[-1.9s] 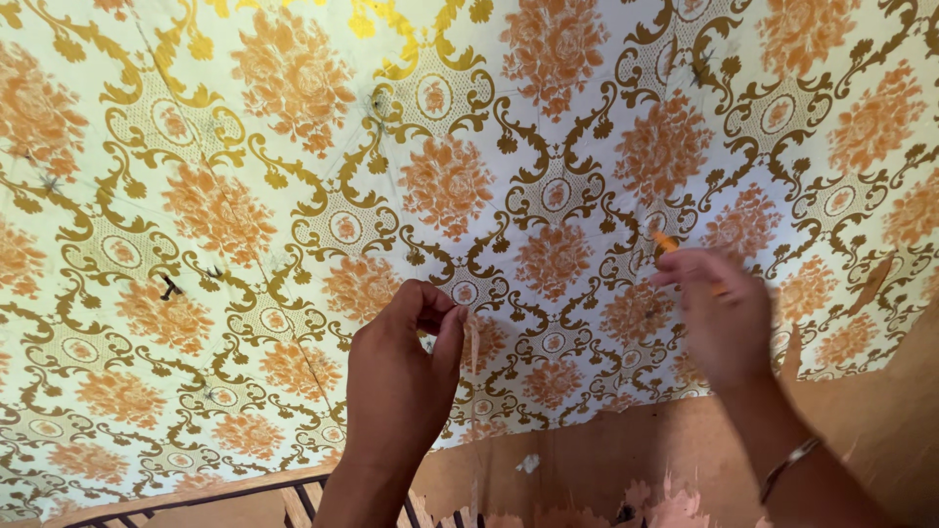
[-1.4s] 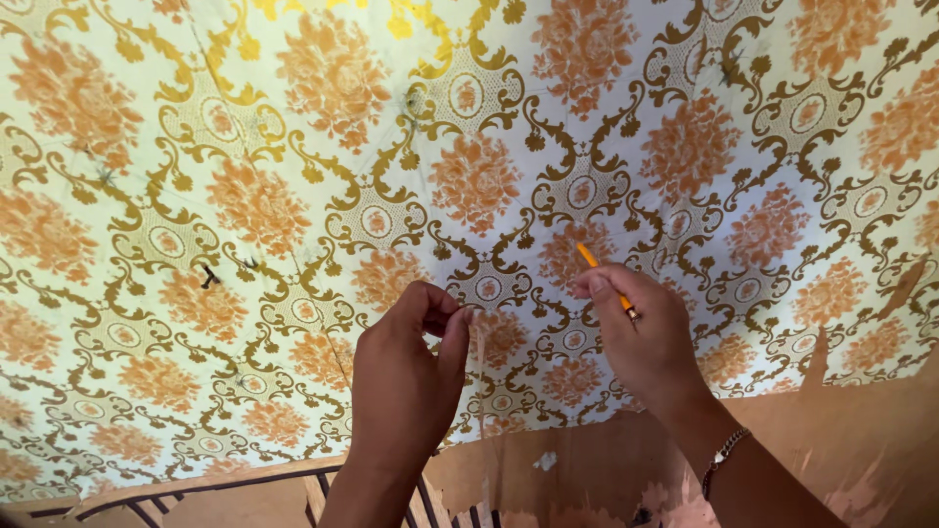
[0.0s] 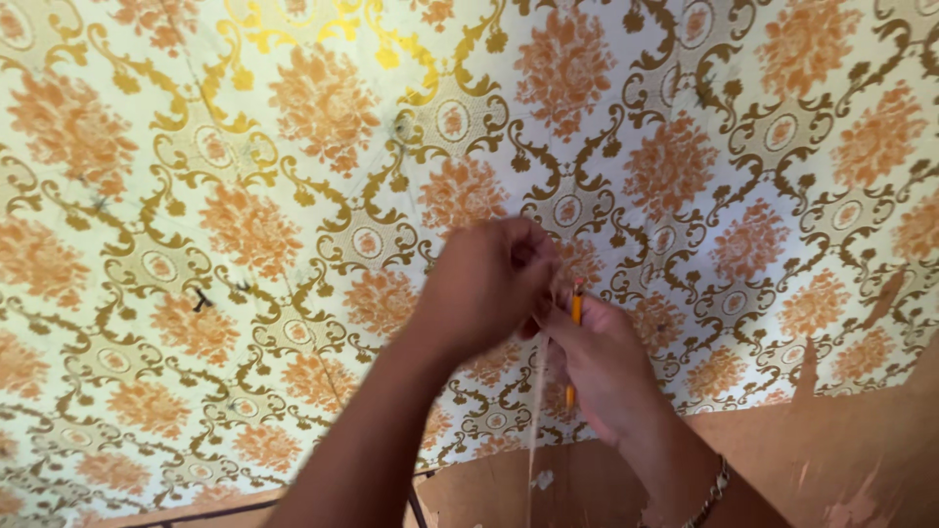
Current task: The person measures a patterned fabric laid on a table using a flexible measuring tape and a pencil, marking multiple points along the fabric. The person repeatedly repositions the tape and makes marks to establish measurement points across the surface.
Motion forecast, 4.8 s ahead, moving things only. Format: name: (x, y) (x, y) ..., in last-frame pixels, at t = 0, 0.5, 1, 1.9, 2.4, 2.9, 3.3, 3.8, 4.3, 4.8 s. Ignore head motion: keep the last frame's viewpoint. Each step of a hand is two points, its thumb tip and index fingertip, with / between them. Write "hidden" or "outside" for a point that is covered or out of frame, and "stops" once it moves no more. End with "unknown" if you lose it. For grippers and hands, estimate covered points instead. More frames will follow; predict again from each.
orange pencil: (574, 340) (592, 300) (575, 292) (578, 290) (564, 256) (557, 248) (565, 251) (574, 252) stops
pale pink flexible measuring tape: (540, 374) (555, 229) (546, 233) (548, 229) (499, 214) (494, 206) (498, 219) (497, 259) stops
left hand: (545, 268)/(542, 279) (540, 118)/(535, 108) (538, 108)/(530, 104) (539, 111)/(534, 119) (417, 127)/(416, 138) (427, 137)/(420, 135) (423, 140)/(414, 149) (401, 258)/(392, 263) (404, 257)/(398, 265) (406, 272)/(395, 275)
right hand: (545, 305)/(541, 316) (569, 267)/(557, 270) (552, 262)/(544, 273) (553, 267)/(548, 273) (531, 248)/(532, 260) (528, 244)/(533, 260) (529, 249)/(531, 262) (538, 258)/(550, 260) stops

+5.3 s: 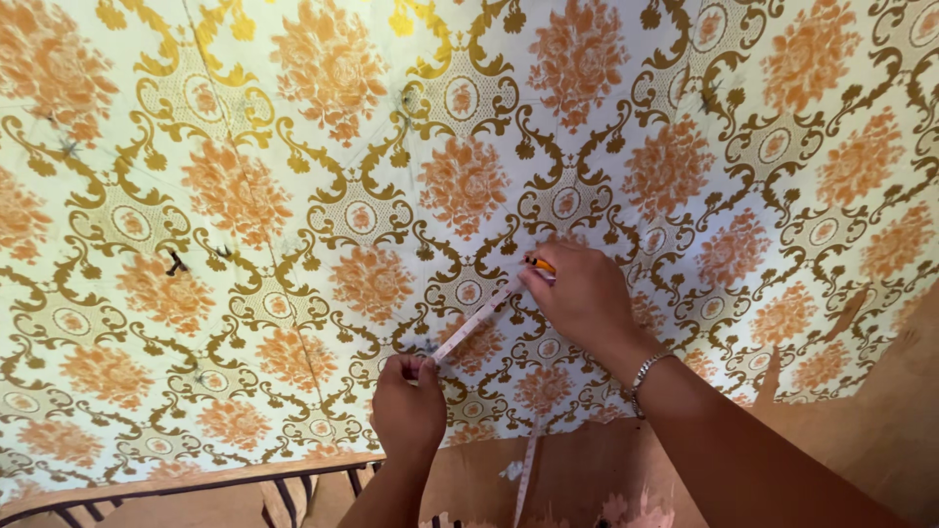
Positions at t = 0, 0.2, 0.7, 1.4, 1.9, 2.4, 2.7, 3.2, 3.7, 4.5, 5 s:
orange pencil: (543, 267) (542, 264) (547, 258) (616, 347) (563, 410) (557, 391) (566, 389) (645, 345) (647, 326) (700, 249) (701, 251)
pale pink flexible measuring tape: (491, 307) (494, 300) (493, 295) (545, 349) (543, 334) (538, 322) (540, 318) (590, 313) (595, 302) (622, 253) (617, 251)
left hand: (428, 361)/(422, 369) (430, 354)/(428, 369) (430, 351)/(426, 367) (444, 357)/(436, 366) (534, 251)/(530, 243) (535, 246)/(531, 246) (534, 246)/(532, 244) (528, 268)/(519, 265) (526, 262)/(518, 262) (524, 256)/(512, 256) (519, 256)/(509, 258)
right hand: (521, 273)/(538, 268) (522, 273)/(543, 266) (521, 267)/(546, 264) (584, 342)/(600, 344) (547, 368)/(542, 374) (537, 354)/(536, 368) (546, 357)/(544, 366) (619, 337)/(614, 342) (618, 319)/(618, 328) (663, 252)/(668, 259) (664, 251)/(668, 260)

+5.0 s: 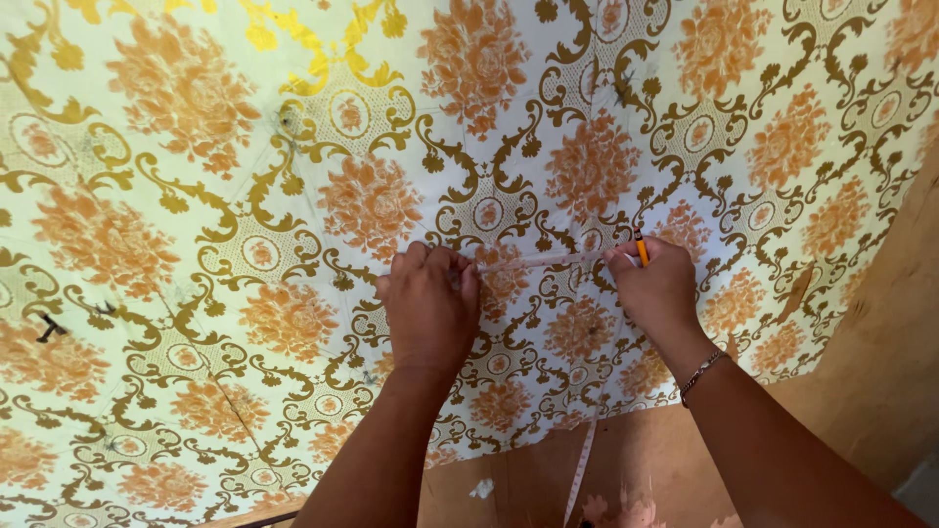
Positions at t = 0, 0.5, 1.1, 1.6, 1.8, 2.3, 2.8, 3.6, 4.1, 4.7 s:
orange pencil: (643, 252) (642, 149) (609, 96) (665, 91) (676, 85) (663, 84) (673, 241) (617, 272) (623, 203) (504, 96)
pale pink flexible measuring tape: (565, 258) (558, 199) (537, 159) (559, 131) (560, 110) (561, 101) (612, 178) (596, 225) (526, 183) (402, 122)
left hand: (471, 271)/(462, 273) (468, 261)/(466, 271) (459, 247)/(450, 257) (441, 175)/(429, 190) (436, 125)/(427, 134) (439, 105)/(432, 103) (560, 62)/(564, 61) (619, 92)/(625, 98) (402, 126)/(396, 106) (246, 128)/(216, 120)
right hand: (609, 255)/(614, 263) (612, 157)/(616, 172) (577, 110)/(595, 111) (616, 106)/(628, 109) (621, 100)/(631, 106) (622, 93)/(641, 101) (635, 229)/(632, 238) (589, 261)/(587, 274) (583, 204)/(585, 214) (464, 111)/(478, 119)

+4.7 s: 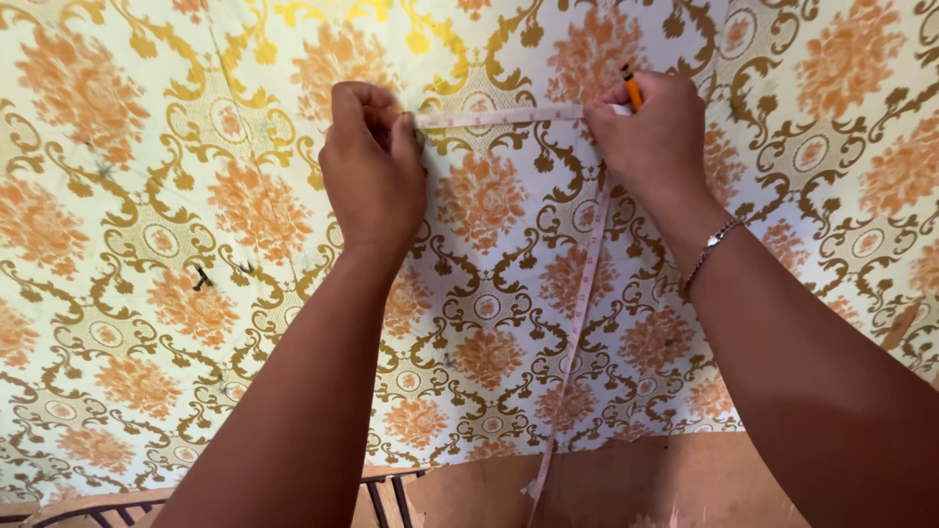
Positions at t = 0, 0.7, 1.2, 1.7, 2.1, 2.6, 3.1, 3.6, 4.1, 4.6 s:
orange pencil: (632, 91) (577, 59) (452, 101) (537, 127) (595, 364) (528, 386) (544, 391) (626, 344) (621, 344) (680, 399)
pale pink flexible measuring tape: (536, 114) (492, 135) (448, 199) (486, 206) (525, 318) (502, 325) (511, 325) (556, 346) (559, 347) (652, 316)
left hand: (405, 118)/(384, 111) (392, 223)/(405, 251) (452, 290)/(458, 297) (440, 303)/(447, 304) (455, 247)/(447, 250) (503, 247)/(503, 247) (504, 250)/(504, 248) (476, 350)/(469, 354) (473, 354)/(466, 361) (657, 249)/(653, 245)
right hand: (591, 105)/(602, 113) (533, 88)/(546, 92) (448, 134)/(456, 124) (509, 152)/(529, 149) (561, 357)/(558, 357) (500, 370)/(504, 374) (521, 376)/(517, 380) (601, 346)/(609, 350) (595, 344)/(610, 348) (658, 363)/(652, 370)

